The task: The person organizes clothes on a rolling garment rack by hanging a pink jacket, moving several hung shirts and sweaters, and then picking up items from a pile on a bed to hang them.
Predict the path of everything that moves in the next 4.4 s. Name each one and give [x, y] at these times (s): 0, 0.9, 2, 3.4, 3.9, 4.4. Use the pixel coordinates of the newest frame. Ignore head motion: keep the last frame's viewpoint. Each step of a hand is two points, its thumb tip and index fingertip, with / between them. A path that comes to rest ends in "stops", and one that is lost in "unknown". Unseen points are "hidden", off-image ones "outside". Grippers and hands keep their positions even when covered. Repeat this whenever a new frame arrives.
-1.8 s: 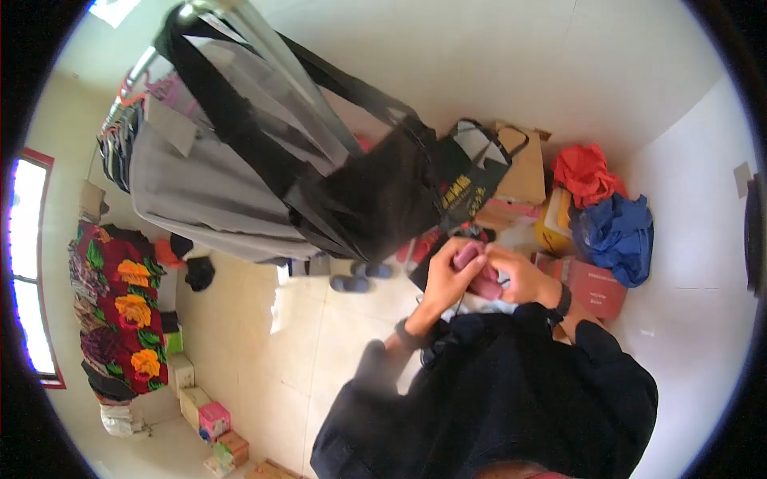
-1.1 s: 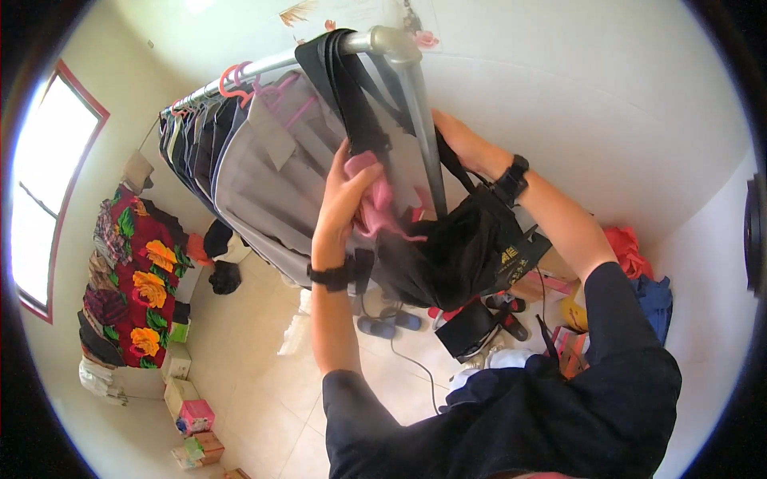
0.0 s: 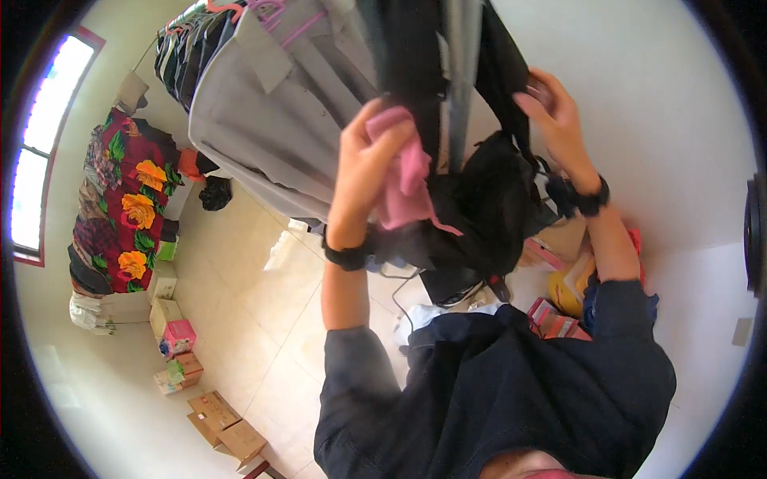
pink cloth: [404, 174] [258, 164] [277, 120] [295, 257] [251, 219] [195, 258]
light gray shirt on purple hanger: [276, 120] [290, 153] [350, 171] [356, 195] [327, 297] [300, 298]
blue striped shirt on pink hanger: hidden [228, 76] [288, 115] [315, 183] [279, 165] [230, 237]
left hand: [404, 123]/[402, 106] [257, 118]/[256, 113] [275, 75]/[269, 74] [290, 216]/[288, 207] [253, 187]/[250, 184] [208, 240]/[210, 235]
right hand: [522, 93]/[520, 68] [253, 81]/[287, 79] [348, 123]/[353, 130] [328, 201]/[339, 205] [323, 381]/[345, 389] [311, 342]/[346, 340]

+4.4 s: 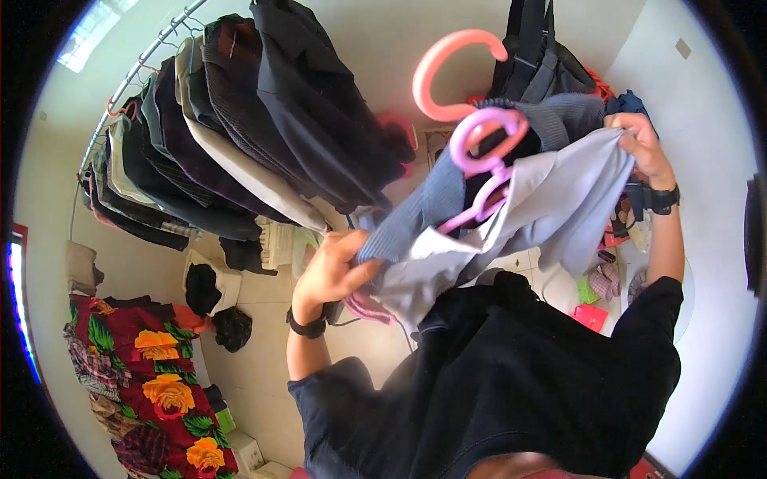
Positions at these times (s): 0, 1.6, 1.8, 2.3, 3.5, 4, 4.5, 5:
pink cloth: [369, 309] [410, 340] [395, 346] hidden [319, 287] [396, 99] [441, 71] [452, 62]
light gray shirt on purple hanger: [527, 216] [472, 187] [444, 192] [381, 248] [351, 124] [432, 18] [453, 10] [471, 22]
blue striped shirt on pink hanger: [437, 198] [439, 187] [407, 201] [360, 274] hidden outside outside outside
black blazer on white hanger: [324, 108] [324, 108] [324, 108] [319, 107] [485, 61] [500, 53] [498, 44] [509, 39]
left hand: [376, 263]/[374, 253] [428, 292]/[428, 277] [405, 288]/[411, 275] [377, 345]/[379, 340] [310, 213]/[315, 208] [395, 24]/[389, 35] outside/[430, 10] outside
right hand: [622, 139]/[616, 141] [490, 81]/[498, 73] [461, 88]/[466, 81] [272, 71]/[299, 64] [556, 12]/[557, 5] [490, 26]/[501, 9] [494, 36]/[502, 14] [509, 35]/[513, 11]

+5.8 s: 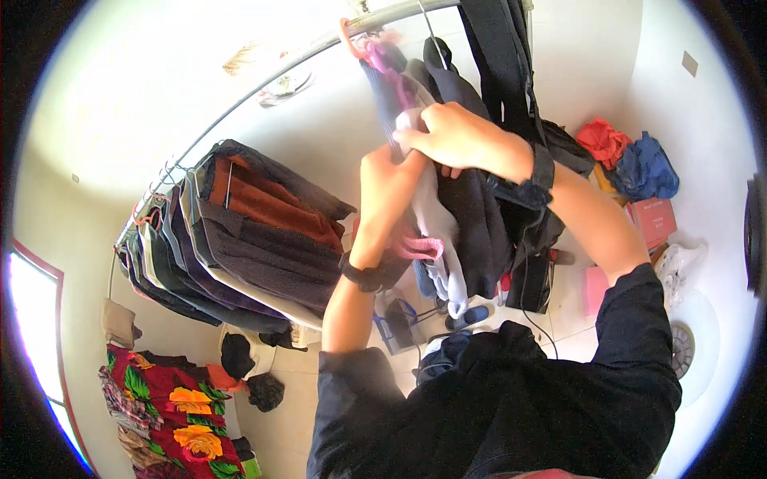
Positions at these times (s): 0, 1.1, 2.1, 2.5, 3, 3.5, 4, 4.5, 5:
pink cloth: [413, 245] [395, 240] [426, 336] [380, 358] [247, 324] [265, 255] [232, 260] [238, 247] [231, 240]
light gray shirt on purple hanger: [434, 210] [452, 216] [440, 195] stops
blue striped shirt on pink hanger: [389, 108] [426, 166] [441, 151] stops
purple checked shirt on white hanger: [270, 234] [270, 234] [270, 234] [270, 234] [270, 234] [277, 222] [298, 224] [305, 219] [321, 217]
dark gray vest on blue hanger: [210, 250] [210, 250] [210, 250] [210, 250] [210, 250] [211, 210] [205, 228] [232, 221] [234, 207]
left hand: [419, 146]/[417, 157] [410, 142]/[407, 164] [407, 323]/[413, 318] [360, 338]/[363, 328] [226, 279]/[224, 268] [229, 221]/[234, 214] [197, 226]/[203, 213] [212, 204]/[216, 207] [196, 195]/[196, 187]
right hand: [400, 135]/[410, 134] [424, 80]/[421, 85] [423, 342]/[413, 322] [378, 364]/[366, 344] [233, 229]/[234, 203] [256, 190]/[256, 173] [282, 175]/[275, 154] [290, 176]/[281, 155] [299, 173]/[289, 151]

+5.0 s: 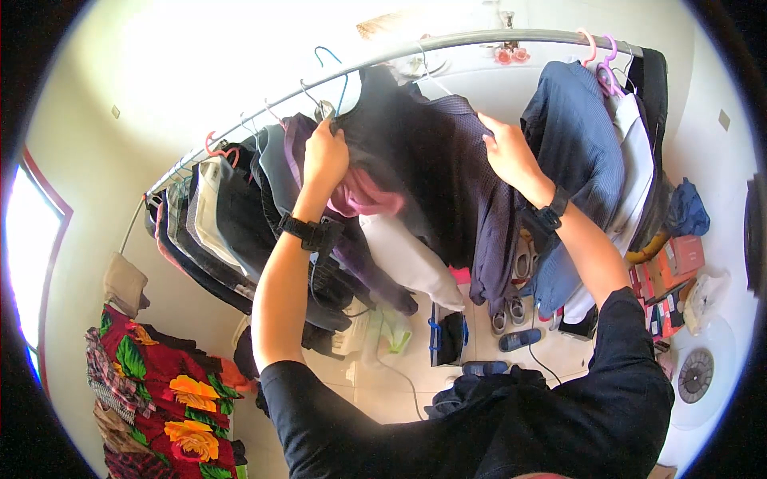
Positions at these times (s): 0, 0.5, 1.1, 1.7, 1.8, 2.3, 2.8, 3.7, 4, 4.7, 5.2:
pink cloth: [363, 195] [379, 178] [417, 218] [322, 436] [331, 418] [384, 349] [384, 362] [374, 368] [377, 364] [367, 311] [412, 326]
purple checked shirt on white hanger: [482, 192] [483, 189] [535, 227] [560, 278] [553, 277] [547, 303] [522, 349] [441, 340] [451, 312] [544, 322] [573, 329]
dark gray vest on blue hanger: [401, 150] [407, 140] [438, 176] [415, 364] [438, 373] [458, 342] [448, 361] [426, 355] [443, 344] [483, 326] [495, 300]
left hand: [338, 127]/[331, 121] [359, 116]/[350, 113] [403, 157]/[399, 150] [297, 390]/[313, 367] [312, 380]/[336, 358] [390, 287]/[405, 280] [399, 302]/[406, 298] [367, 305]/[376, 308] [375, 319]/[380, 310] [445, 319]/[436, 308] [408, 277]/[401, 251]
right hand: [487, 137]/[480, 113] [495, 127]/[486, 102] [591, 239]/[595, 207] [601, 256]/[597, 230] [601, 263]/[594, 235] [609, 319]/[606, 284] [581, 373]/[576, 347] [494, 370]/[503, 353] [527, 340]/[536, 330] [568, 300]/[573, 289] [579, 307]/[593, 306]

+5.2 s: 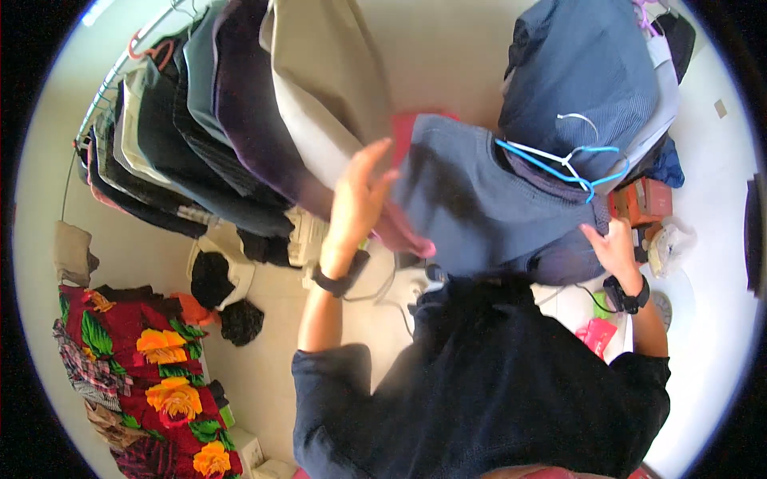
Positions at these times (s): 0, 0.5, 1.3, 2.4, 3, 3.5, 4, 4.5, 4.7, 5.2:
pink cloth: [401, 232] [416, 152] [443, 149] [430, 194] [408, 256] [410, 285] [465, 207] [540, 93] [551, 97] [504, 90]
purple checked shirt on white hanger: [563, 245] [541, 239] [550, 250] [563, 195] [550, 128] [563, 137] [531, 121] [529, 134] [547, 138] [555, 109]
dark gray vest on blue hanger: [485, 204] [490, 174] [508, 181] [508, 90] [507, 30] [510, 56] [506, 32] outside [497, 1] [500, 64]
left hand: [394, 171]/[385, 139] [413, 96]/[410, 86] [452, 81]/[461, 74] [425, 137]/[422, 130] [406, 201]/[407, 202] [421, 236]/[423, 241] [481, 138]/[482, 137] [584, 41]/[557, 11] [573, 27]/[542, 0] [527, 11]/[507, 4]
right hand: [582, 224]/[593, 226] [579, 206]/[597, 208] [576, 212]/[590, 213] [611, 106]/[632, 119] [590, 24]/[610, 37] [564, 2]/[585, 5] [565, 8]/[567, 4] outside/[568, 6] outside/[565, 3] [571, 21]/[579, 34]

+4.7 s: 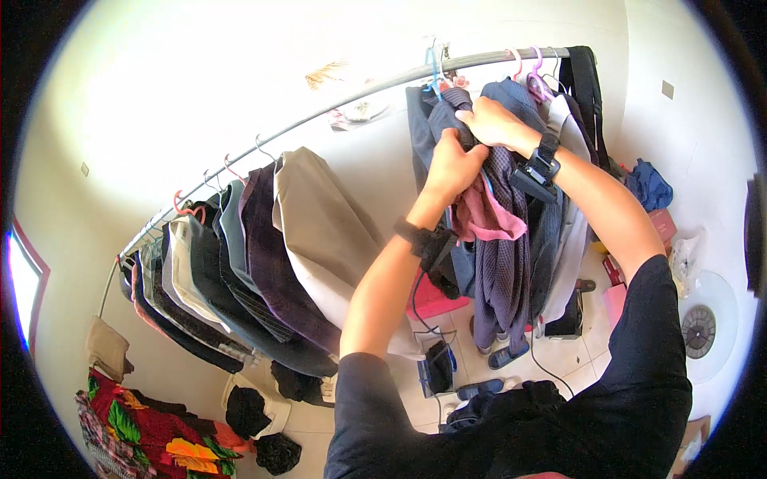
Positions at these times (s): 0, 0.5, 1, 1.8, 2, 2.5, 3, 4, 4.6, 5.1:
pink cloth: [485, 213] [447, 225] [525, 202] [347, 341] [294, 336] [285, 291] [281, 288] [338, 456] hidden hidden
purple checked shirt on white hanger: [501, 245] [505, 216] [533, 244] [536, 224] stops
dark gray vest on blue hanger: [434, 144] [453, 197] [492, 200] [493, 174] stops
beige jacket on hanger: [330, 239] [330, 239] [330, 239] [330, 239] [330, 239] [330, 249] [338, 236] [422, 272] [342, 244] [330, 257]
dark purple garment on pink hanger: [278, 257] [278, 257] [278, 257] [278, 257] [278, 257] [288, 263] [286, 253] [326, 350] [380, 379] [406, 363]
left hand: [481, 145]/[457, 132] [443, 152]/[432, 150] [524, 139]/[510, 140] [317, 301]/[311, 291] [265, 290]/[247, 280] [277, 239]/[268, 239] [265, 234]/[265, 237] [318, 412]/[315, 409] [373, 440]/[367, 443] [387, 437]/[378, 434]
right hand: [454, 114]/[477, 121] [488, 134]/[502, 140] [529, 126]/[541, 132] [499, 295]/[491, 288] [373, 281]/[366, 263] [314, 195]/[321, 194] [338, 172]/[340, 165] [443, 231]/[436, 216] [317, 187]/[313, 180] [313, 200]/[318, 188]

